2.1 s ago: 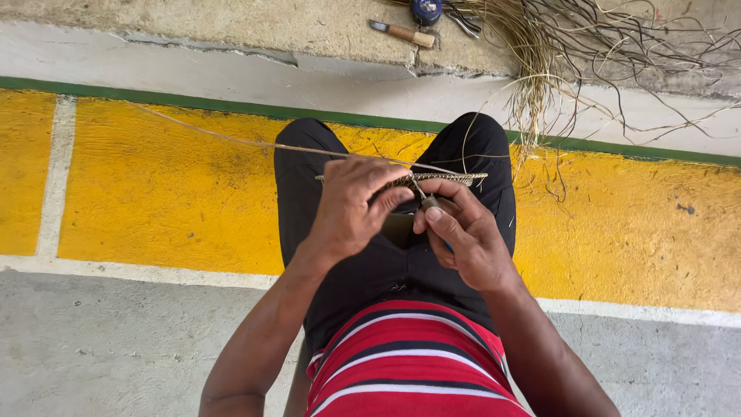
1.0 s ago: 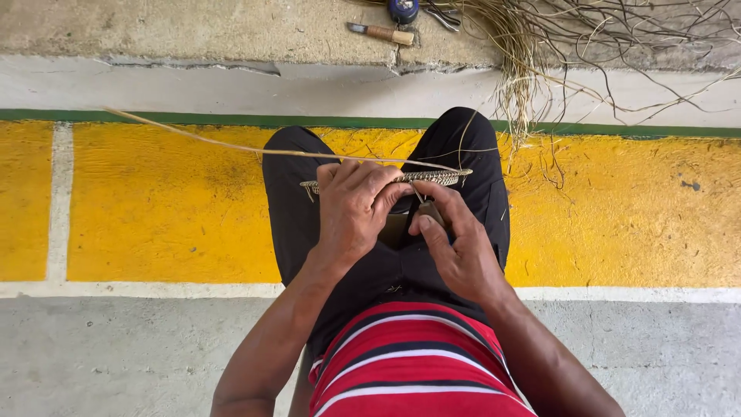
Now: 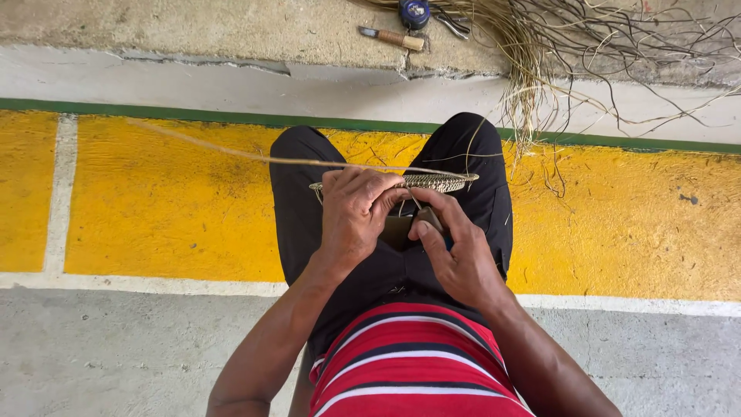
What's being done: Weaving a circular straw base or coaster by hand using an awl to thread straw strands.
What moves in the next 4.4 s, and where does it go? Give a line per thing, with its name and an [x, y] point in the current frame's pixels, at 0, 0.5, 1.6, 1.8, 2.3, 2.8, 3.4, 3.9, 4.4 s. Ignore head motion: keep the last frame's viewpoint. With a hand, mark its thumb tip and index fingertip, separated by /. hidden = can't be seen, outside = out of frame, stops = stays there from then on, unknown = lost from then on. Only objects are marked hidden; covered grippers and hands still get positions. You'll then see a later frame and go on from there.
round woven straw base: [396, 183] [392, 184] [395, 190] [395, 188] [396, 187] [396, 184] [415, 168] [385, 206] [401, 213]
awl with blue and brown handle: [426, 217] [420, 210] [415, 219] [413, 211] [411, 208] [407, 207] [449, 292] [461, 299] [461, 299]
long thin straw strand: [295, 161] [297, 157] [304, 169] [308, 155] [310, 159] [310, 148] [337, 65] [468, 134] [503, 154]
left hand: [407, 194]/[402, 178] [403, 194]/[398, 176] [401, 199]/[395, 182] [398, 195]/[393, 178] [397, 194]/[391, 179] [394, 191]/[387, 176] [374, 133]/[370, 128] [327, 201]/[328, 193] [399, 249]/[395, 230]
right hand: [421, 225]/[415, 192] [424, 217]/[412, 193] [415, 229]/[410, 196] [418, 218]/[408, 194] [416, 216]/[407, 192] [407, 215]/[403, 188] [442, 299]/[450, 280] [434, 229]/[445, 211] [439, 247]/[448, 236]

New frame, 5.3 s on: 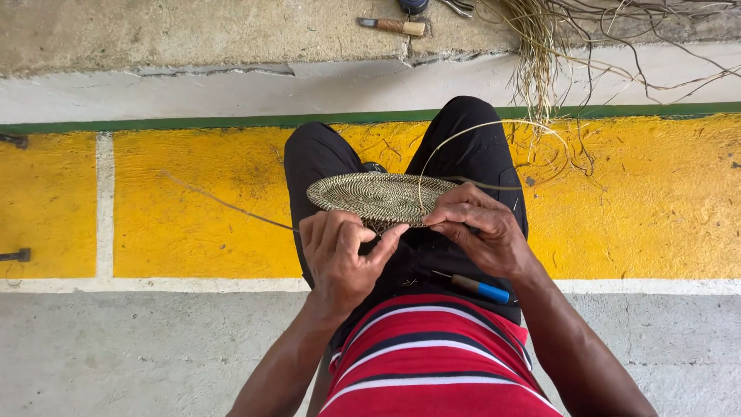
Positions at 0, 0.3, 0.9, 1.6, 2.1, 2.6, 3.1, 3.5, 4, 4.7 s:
round woven straw base: [388, 198] [390, 196] [409, 189] [409, 179] [411, 174] [397, 172] [402, 173] [391, 165] [391, 174] [400, 179]
long thin straw strand: [492, 123] [490, 115] [423, 131] [435, 128] [488, 206] [468, 161] [448, 113] [523, 145] [642, 194] [615, 224]
left hand: [406, 231]/[370, 239] [404, 221]/[393, 210] [403, 176]/[398, 166] [424, 153]/[421, 142] [422, 148]/[422, 141] [399, 132]/[433, 119] [406, 139]/[438, 122] [404, 114]/[431, 110] [395, 139]/[429, 123] [403, 148]/[433, 129]
right hand: [436, 230]/[428, 221] [438, 225]/[442, 202] [427, 182]/[440, 172] [456, 133]/[449, 135] [469, 95]/[470, 103] unknown

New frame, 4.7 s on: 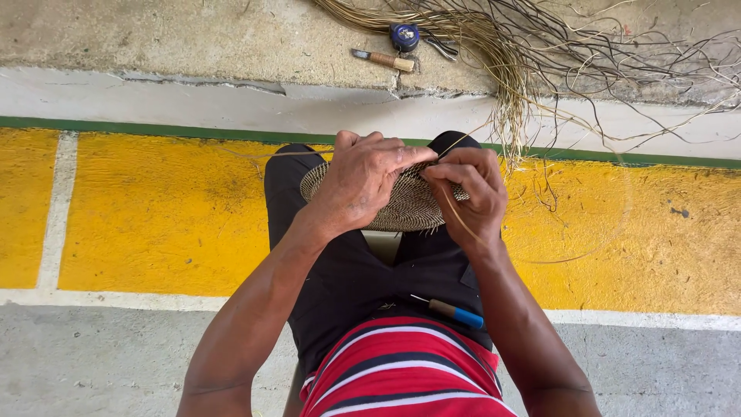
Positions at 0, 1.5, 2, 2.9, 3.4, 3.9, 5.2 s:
long thin straw strand: [591, 251] [452, 141] [432, 144] [429, 150] [431, 141] [435, 131] [557, 250]
left hand: [402, 168]/[431, 153] [413, 174]/[416, 168] [413, 171]/[420, 167] [416, 196]/[439, 185] [416, 188]/[436, 181] [407, 164]/[422, 156] [411, 169]/[426, 151]
right hand: [425, 179]/[432, 172] [442, 94]/[440, 109] [438, 112]/[460, 139] [450, 27]/[438, 45] unknown

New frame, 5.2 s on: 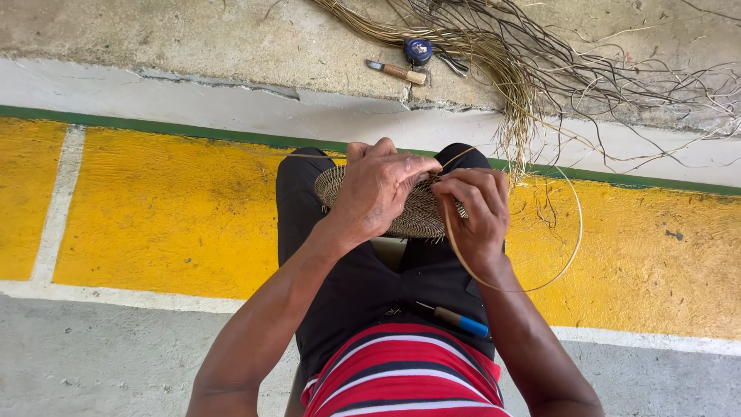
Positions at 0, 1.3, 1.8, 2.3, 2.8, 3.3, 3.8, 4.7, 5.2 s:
long thin straw strand: [565, 269] [427, 161] [468, 171] [517, 184] [577, 199] [548, 206] [436, 316] [420, 238] [386, 114]
left hand: [423, 182]/[439, 165] [418, 200]/[438, 193] [417, 199]/[436, 195] [416, 173]/[425, 167] [405, 175]/[426, 161] [409, 176]/[427, 160] [410, 198]/[429, 186] [405, 200]/[426, 190] [401, 196]/[418, 193]
right hand: [435, 191]/[438, 187] [441, 47]/[429, 66] unknown

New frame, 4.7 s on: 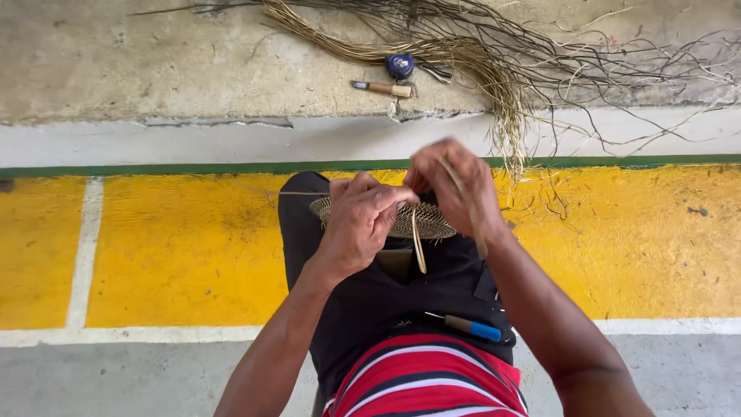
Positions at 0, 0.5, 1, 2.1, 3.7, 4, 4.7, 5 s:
round woven straw base: [398, 220] [398, 211] [395, 202] [392, 210] [397, 202] [395, 204] stops
long thin straw strand: [418, 243] [380, 128] [432, 120] [458, 303] hidden [395, 79] [487, 133] [465, 156]
left hand: [398, 208]/[415, 196] [393, 205]/[408, 200] [395, 180]/[408, 172] [396, 192]/[407, 178] [392, 185]/[395, 174] [390, 187]/[401, 173] [389, 187]/[403, 169] [390, 189]/[404, 167]
right hand: [423, 150]/[418, 159] outside outside [423, 182]/[418, 177] unknown

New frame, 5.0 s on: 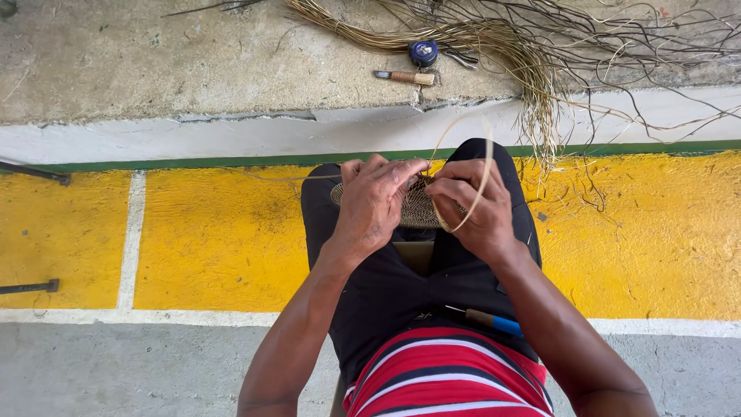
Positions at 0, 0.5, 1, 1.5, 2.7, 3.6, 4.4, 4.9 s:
round woven straw base: [415, 203] [402, 220] [410, 233] [417, 228] [435, 230] [411, 225] [418, 219] [420, 221]
long thin straw strand: [489, 151] [477, 261] [528, 258] [509, 304] [515, 259] [507, 290] [470, 223] [441, 69]
left hand: [411, 184]/[425, 162] [410, 234]/[388, 225] [403, 257]/[402, 241] [404, 239]/[402, 220] [455, 208]/[461, 195] [440, 194]/[461, 189] [444, 185]/[459, 179] [434, 185]/[449, 182]
right hand: [432, 193]/[434, 187] [431, 234]/[440, 224] [455, 252]/[448, 240] [464, 239]/[451, 228] [488, 185]/[486, 177] [469, 143]/[465, 147] [465, 161]/[451, 146] outside

